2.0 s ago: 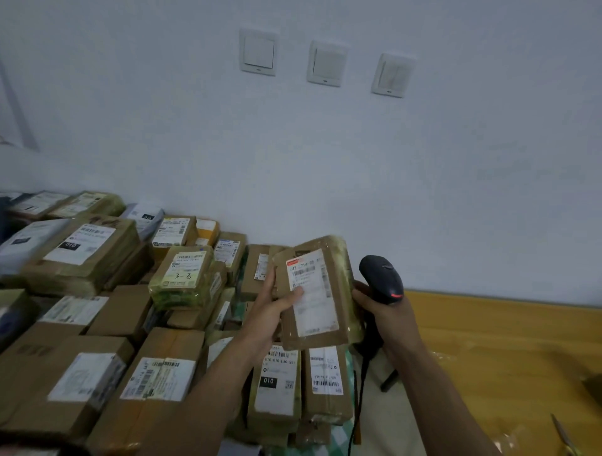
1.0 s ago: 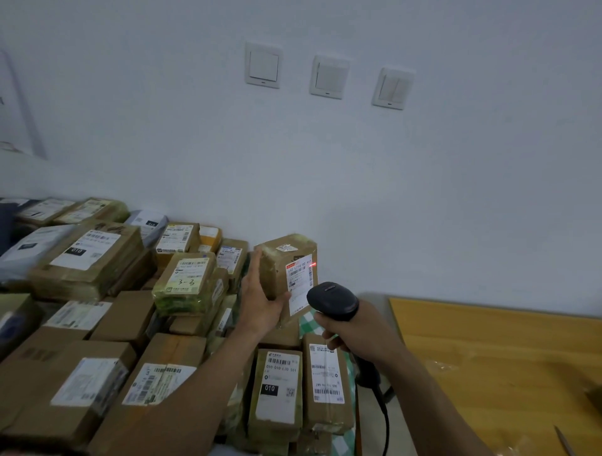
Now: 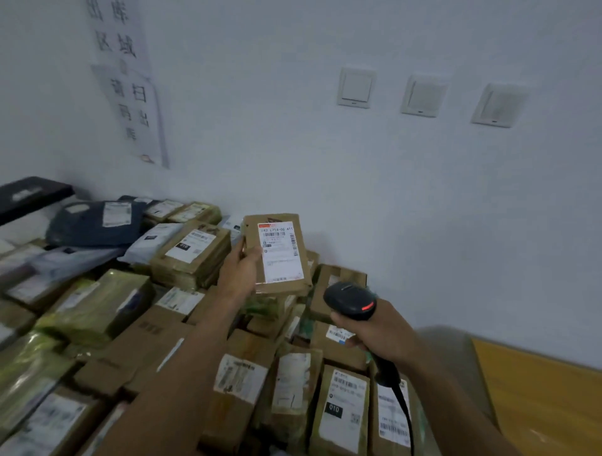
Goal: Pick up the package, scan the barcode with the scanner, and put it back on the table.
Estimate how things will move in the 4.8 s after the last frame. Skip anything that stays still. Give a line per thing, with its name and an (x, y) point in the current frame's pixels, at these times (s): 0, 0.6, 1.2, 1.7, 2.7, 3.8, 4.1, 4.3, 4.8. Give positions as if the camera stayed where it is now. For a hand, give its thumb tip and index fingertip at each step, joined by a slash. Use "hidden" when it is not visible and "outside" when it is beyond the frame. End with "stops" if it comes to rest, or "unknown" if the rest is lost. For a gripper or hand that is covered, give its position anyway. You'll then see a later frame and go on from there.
black corded barcode scanner: (351, 302) (304, 313) (412, 312) (442, 308) (430, 288) (399, 279) (362, 267) (355, 268) (399, 286)
taped cardboard box with large red-logo label: (277, 254) (245, 358) (234, 345) stops
small flat cardboard box with pale yellow label: (346, 278) (346, 278) (346, 278) (360, 285) (389, 276) (356, 255) (287, 235) (266, 245) (255, 255)
wide flat cardboard box with white and blue label: (325, 290) (325, 290) (325, 290) (325, 290) (325, 290) (325, 290) (325, 290) (325, 290) (342, 289)
left hand: (257, 247)/(257, 236) (226, 324)/(232, 329) (352, 318)/(350, 302) (377, 297)/(357, 280) (376, 278)/(374, 263) (339, 255)/(338, 244) (277, 241)/(272, 231) (271, 257)/(256, 240) (349, 298)/(335, 287)
right hand: (332, 312)/(335, 297) (286, 327)/(291, 308) (392, 322)/(396, 312) (431, 316)/(435, 317) (417, 296)/(422, 294) (387, 290)/(389, 280) (351, 280)/(353, 266) (345, 281)/(347, 268) (389, 297)/(392, 292)

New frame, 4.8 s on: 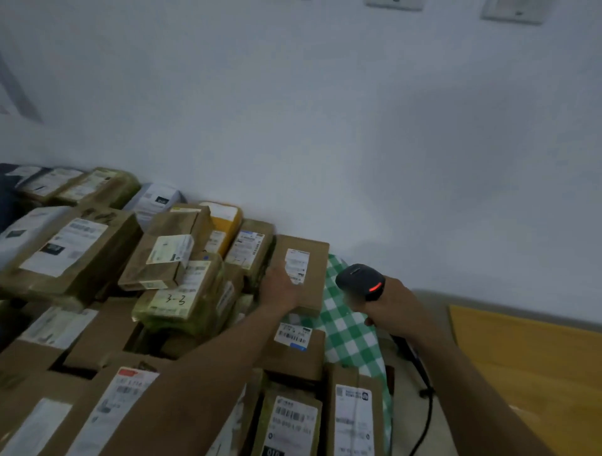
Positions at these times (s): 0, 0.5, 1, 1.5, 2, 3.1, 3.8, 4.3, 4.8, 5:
black corded barcode scanner: (361, 283) (352, 284) (357, 289) (388, 278) (380, 285) (369, 287) (399, 309) (445, 325) (408, 331) (411, 334)
wide flat cardboard box with white and blue label: (299, 272) (299, 271) (336, 276) (338, 252) (336, 242) (311, 278) (297, 280) stops
left hand: (305, 286)/(289, 271) (303, 301)/(268, 264) (319, 305)/(304, 274) (328, 297)/(302, 248) (325, 289)/(298, 240) (292, 288)/(293, 269) (336, 310)/(332, 303) (450, 371)/(448, 353) (403, 364)/(406, 353) (403, 366)/(404, 342)
right hand: (347, 300)/(353, 291) (340, 295)/(345, 290) (342, 293)/(348, 286) (371, 287)/(377, 278) (364, 295)/(366, 291) (355, 297)/(357, 290) (382, 316)/(382, 310) (429, 328)/(427, 321) (385, 395)/(392, 393) (366, 407)/(369, 396)

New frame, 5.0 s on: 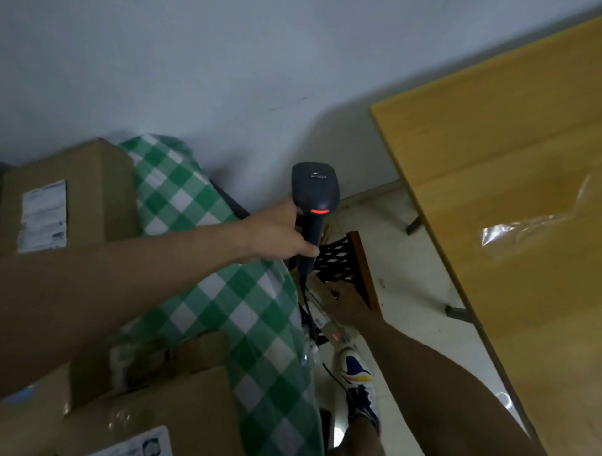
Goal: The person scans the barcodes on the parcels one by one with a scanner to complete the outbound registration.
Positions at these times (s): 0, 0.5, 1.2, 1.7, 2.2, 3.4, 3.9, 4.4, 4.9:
black corded barcode scanner: (315, 195) (317, 196) (97, 86) hidden hidden hidden outside outside hidden
long narrow cardboard box with white label: (325, 308) (314, 286) (325, 125) hidden hidden outside outside outside outside
left hand: (319, 256)/(314, 212) (314, 255)/(317, 214) (176, 139)/(204, 151) unknown
right hand: (321, 309)/(324, 289) (318, 312)/(322, 279) (333, 149)/(334, 107) unknown

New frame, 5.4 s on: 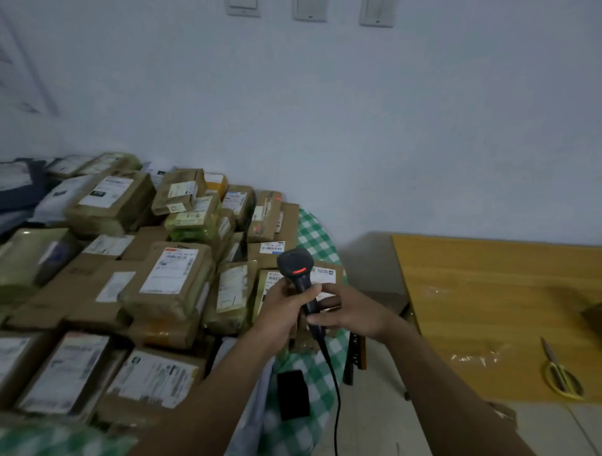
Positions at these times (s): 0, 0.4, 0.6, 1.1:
black corded barcode scanner: (296, 267) (289, 361) (293, 381) (290, 380)
left hand: (319, 286)/(316, 278) (291, 378)/(296, 378) (290, 405)/(294, 396) (281, 415)/(279, 401)
right hand: (307, 318)/(302, 291) (305, 412)/(300, 403) (302, 425)/(301, 420) (290, 401)/(299, 415)

